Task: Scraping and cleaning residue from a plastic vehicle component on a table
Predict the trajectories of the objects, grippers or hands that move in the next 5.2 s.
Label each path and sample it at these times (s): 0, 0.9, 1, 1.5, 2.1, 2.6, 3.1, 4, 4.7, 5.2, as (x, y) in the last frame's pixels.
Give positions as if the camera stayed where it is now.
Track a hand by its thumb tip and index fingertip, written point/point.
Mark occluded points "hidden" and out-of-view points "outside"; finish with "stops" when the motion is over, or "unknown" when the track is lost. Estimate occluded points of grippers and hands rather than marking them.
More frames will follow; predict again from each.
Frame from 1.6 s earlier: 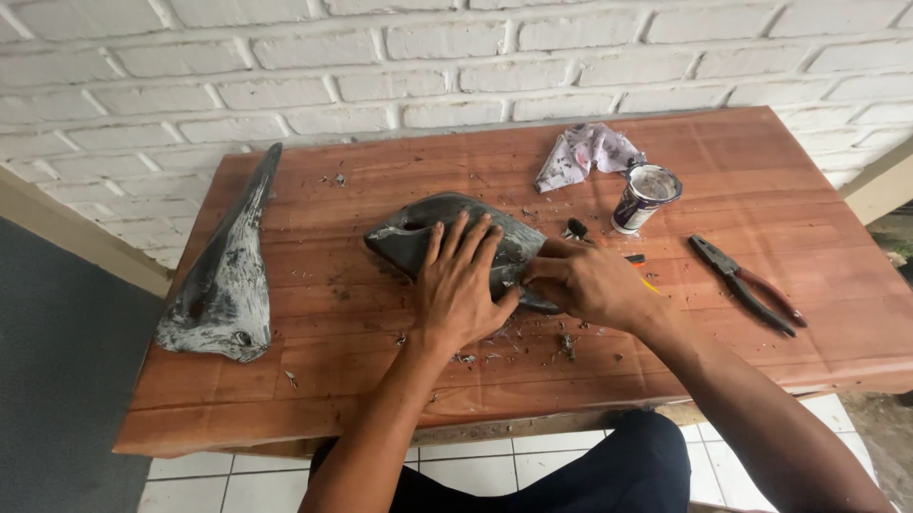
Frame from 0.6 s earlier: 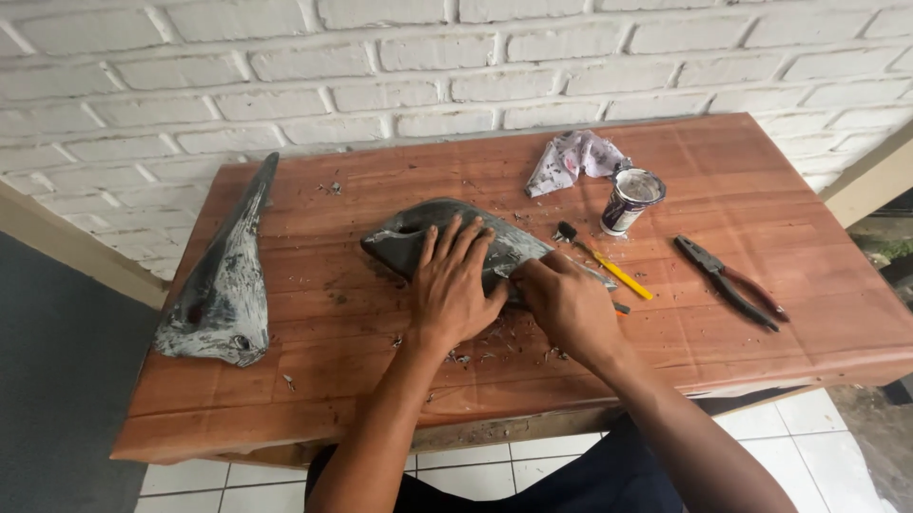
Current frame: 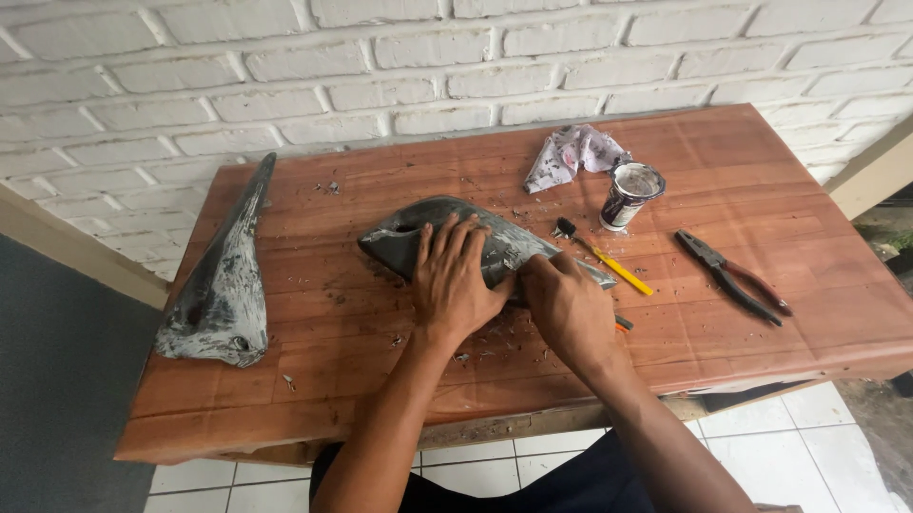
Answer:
orange and black utility knife: (621, 323) (612, 238) (613, 239) (612, 237) (610, 239) (612, 237) (605, 234) (613, 284) (608, 242) (606, 239)
left hand: (510, 279)/(487, 234) (512, 301)/(484, 233) (514, 300)/(484, 232) (509, 295)/(484, 231) (505, 289)/(486, 230) (511, 298)/(484, 231) (503, 291)/(484, 232) (496, 276)/(484, 232) (508, 308)/(479, 237) (505, 301)/(481, 237)
right hand: (531, 281)/(532, 277) (528, 289)/(518, 284) (529, 286)/(517, 285) (530, 283)/(519, 283) (525, 280)/(509, 279) (531, 288)/(519, 284) (522, 281)/(505, 277) (515, 275)/(518, 269) (526, 293)/(515, 290) (523, 289)/(510, 284)

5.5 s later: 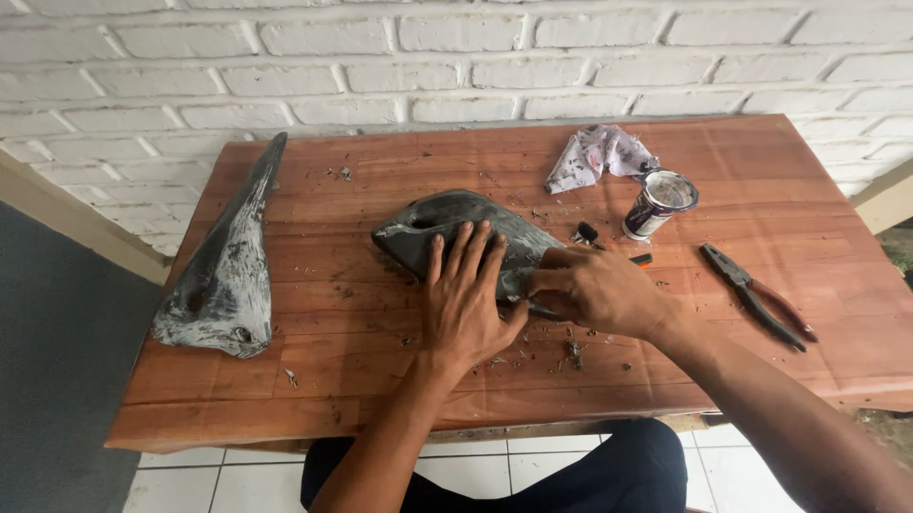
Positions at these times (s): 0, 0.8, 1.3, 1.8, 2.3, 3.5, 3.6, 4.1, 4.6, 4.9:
dark gray plastic vehicle panel: (471, 247) (483, 237) (481, 234) (478, 240) (478, 235) (511, 266) (510, 265) (504, 269) (482, 249) (484, 243)
orange and black utility knife: (639, 259) (637, 252) (631, 260) (632, 263) (630, 253) hidden hidden hidden hidden (537, 261)
left hand: (522, 304)/(503, 240) (525, 304)/(512, 236) (512, 310)/(506, 239) (506, 308)/(504, 231) (520, 301)/(510, 224) (529, 326)/(517, 250) (535, 325)/(514, 250) (505, 337)/(501, 248) (509, 322)/(474, 237) (509, 307)/(487, 223)
right hand: (539, 299)/(523, 290) (543, 289)/(541, 283) (536, 297)/(525, 289) (532, 297)/(531, 289) (538, 289)/(529, 281) (589, 293)/(585, 285) (583, 286)/(581, 276) (580, 278)/(577, 273) (552, 249)/(551, 241) (538, 261)/(531, 257)

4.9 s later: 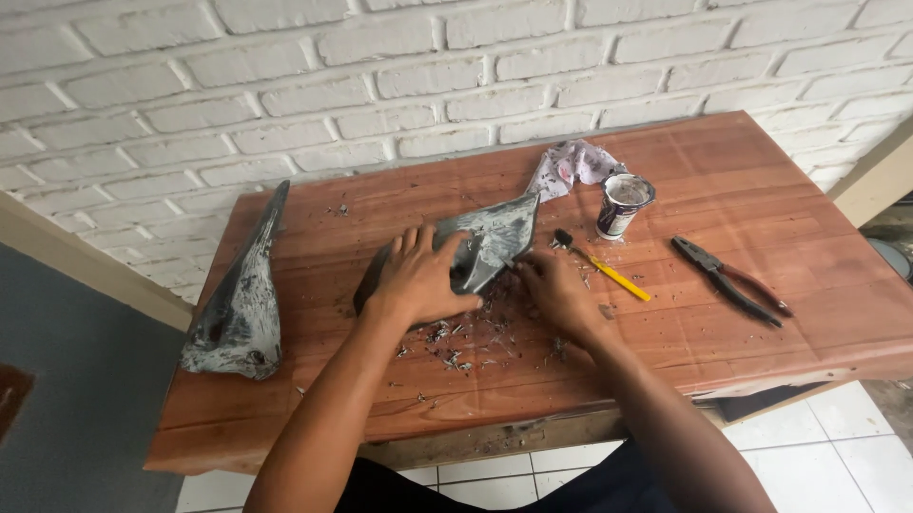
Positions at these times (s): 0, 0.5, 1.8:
left hand: (485, 307)/(462, 236) (487, 297)/(482, 247) (483, 300)/(483, 241)

